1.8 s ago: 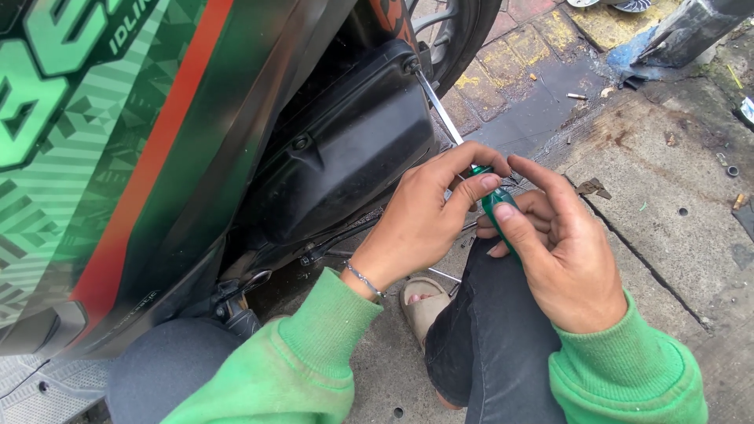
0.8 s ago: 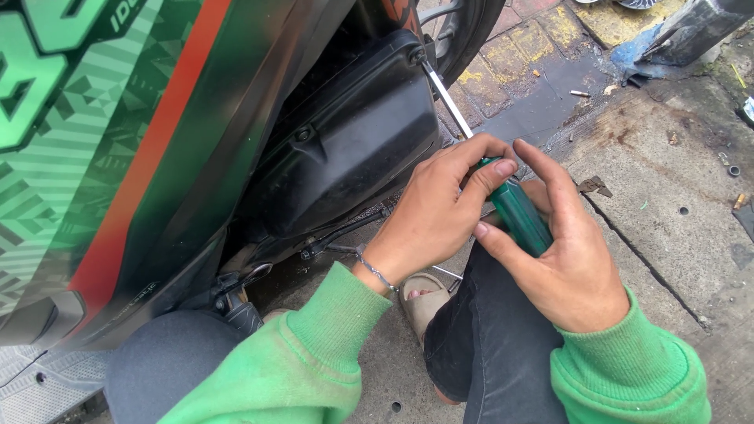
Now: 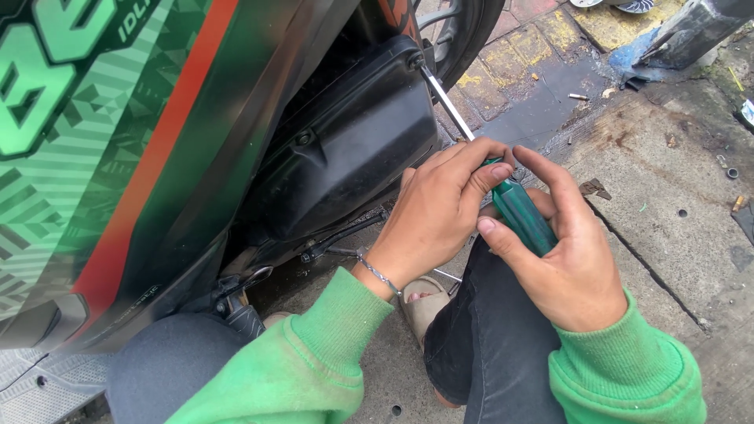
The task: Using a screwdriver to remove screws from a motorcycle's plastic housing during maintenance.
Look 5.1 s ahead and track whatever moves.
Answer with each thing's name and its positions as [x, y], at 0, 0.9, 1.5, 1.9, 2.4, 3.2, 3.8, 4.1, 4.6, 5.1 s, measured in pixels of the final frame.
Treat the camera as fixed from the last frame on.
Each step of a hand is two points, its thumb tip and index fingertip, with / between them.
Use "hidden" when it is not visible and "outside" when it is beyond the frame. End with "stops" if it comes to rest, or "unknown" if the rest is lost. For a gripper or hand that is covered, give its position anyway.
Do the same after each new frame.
left hand: [501, 173]/[503, 160] [505, 175]/[493, 176] [493, 170]/[496, 167] [495, 175]/[497, 155] [489, 172]/[497, 165] [500, 175]/[511, 150] [491, 161]/[495, 150] [490, 170]/[505, 163] [499, 178]/[513, 155] [489, 171]/[505, 165]
right hand: [486, 233]/[517, 152] [488, 228]/[514, 163] [481, 233]/[524, 151] [496, 220]/[524, 156] [494, 216]/[522, 154] [514, 209]/[534, 156] [499, 216]/[531, 150] [493, 217]/[524, 150] [505, 213]/[529, 160] [488, 225]/[509, 174]

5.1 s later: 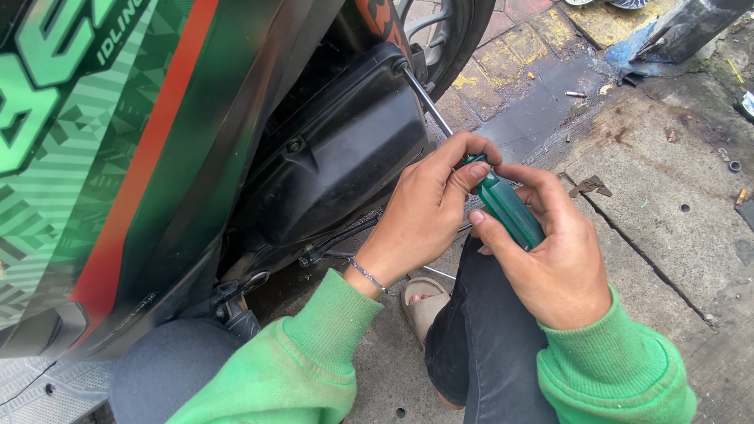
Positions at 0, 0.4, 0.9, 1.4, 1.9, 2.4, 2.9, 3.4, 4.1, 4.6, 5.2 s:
left hand: [477, 170]/[493, 164] [479, 169]/[490, 161] [469, 151]/[474, 135] [375, 102]/[304, 46] [384, 88]/[308, 36] [382, 79]/[336, 42] [384, 96]/[311, 39] [388, 91]/[311, 30] [438, 162]/[457, 133] [381, 106]/[375, 90] [387, 103]/[308, 30]
right hand: [479, 223]/[499, 172] [483, 222]/[491, 184] [480, 217]/[484, 189] [467, 202]/[481, 175] [476, 184]/[471, 209] [484, 164]/[476, 194] [480, 162]/[477, 207] [487, 149]/[480, 197] [466, 192]/[479, 148] [467, 190]/[484, 174] [469, 175]/[490, 191]

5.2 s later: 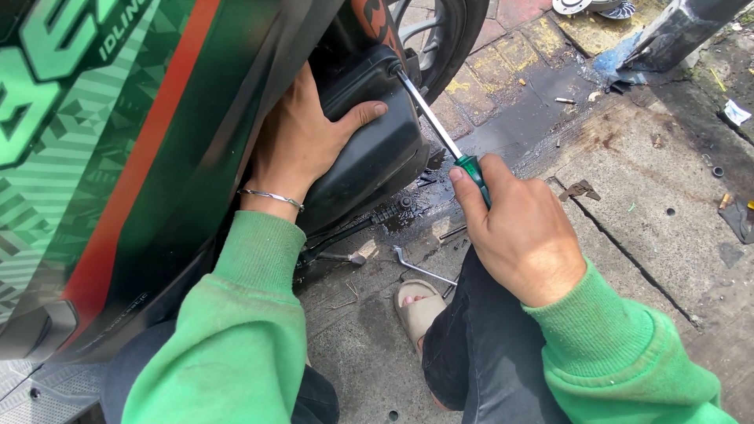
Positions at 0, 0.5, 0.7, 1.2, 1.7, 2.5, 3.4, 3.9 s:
green-handled screwdriver: [459, 157] [462, 156] [463, 154] [463, 155] [548, 135] [494, 265] [458, 238] [450, 238]
large flat silver ring wrench: hidden hidden hidden hidden hidden [522, 294] [571, 259] [571, 259]
left hand: [382, 107]/[305, 37] [382, 107]/[307, 38] [382, 104]/[307, 37] [362, 95]/[321, 42] [359, 119]/[354, 69] unknown
right hand: [461, 176]/[482, 192] [467, 174]/[470, 210] [467, 169]/[477, 213] [469, 190]/[466, 174] [532, 180]/[527, 164] [499, 284]/[501, 294] [457, 245]/[458, 235] [457, 242]/[455, 234]

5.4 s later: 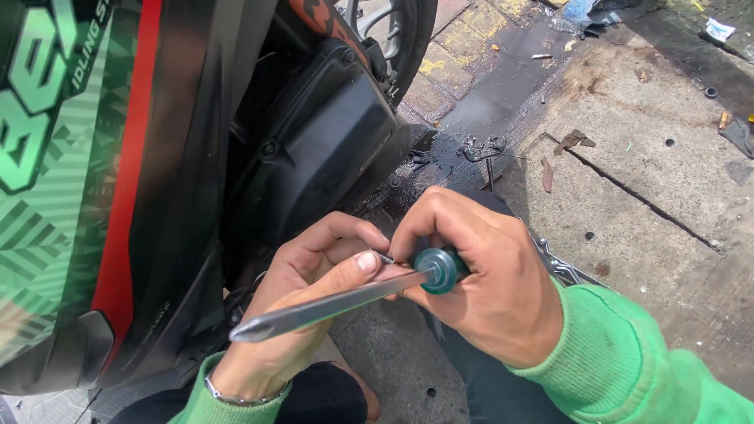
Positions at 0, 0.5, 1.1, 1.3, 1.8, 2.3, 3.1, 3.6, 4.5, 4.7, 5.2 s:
green-handled screwdriver: [412, 279] [430, 289] [426, 306] [424, 309] [427, 302] [416, 266] [340, 301] [307, 307] [298, 284] [305, 293] [326, 342]
small metal screw: [384, 258] [345, 268] [304, 266] [305, 271] [317, 264] [320, 223] [247, 239] [231, 246] hidden hidden hidden
left hand: [372, 262]/[383, 243] [332, 282]/[338, 258] [308, 284]/[314, 257] [307, 288]/[314, 262] [319, 286]/[328, 259] [331, 246]/[304, 227] [293, 270]/[270, 231] [296, 272]/[238, 240] [272, 253]/[224, 231] [270, 260]/[233, 238] [303, 326]/[259, 285]
right hand: [380, 279]/[407, 261] [388, 328]/[386, 298] [437, 330]/[430, 349] [428, 337]/[425, 350] [429, 331]/[427, 340] [424, 290]/[421, 300] [360, 349]/[332, 294] [342, 348]/[312, 293] [327, 310]/[306, 268] [341, 320]/[315, 281] [367, 372]/[343, 340]

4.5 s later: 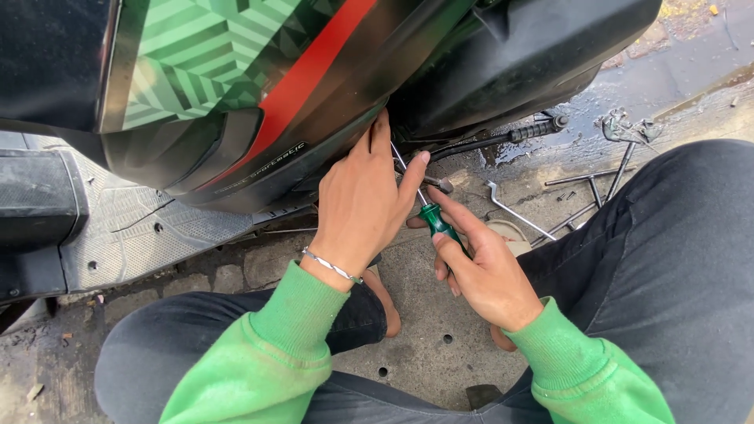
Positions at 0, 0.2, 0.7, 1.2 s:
green-handled screwdriver: [424, 203] [429, 216] [422, 273] [412, 267]
left hand: [419, 158]/[376, 111] [419, 164]/[383, 123] [423, 248]/[395, 185] [409, 235]/[381, 179]
right hand: [442, 243]/[430, 190] [450, 259]/[433, 208] [437, 318]/[421, 277] [429, 308]/[411, 263]

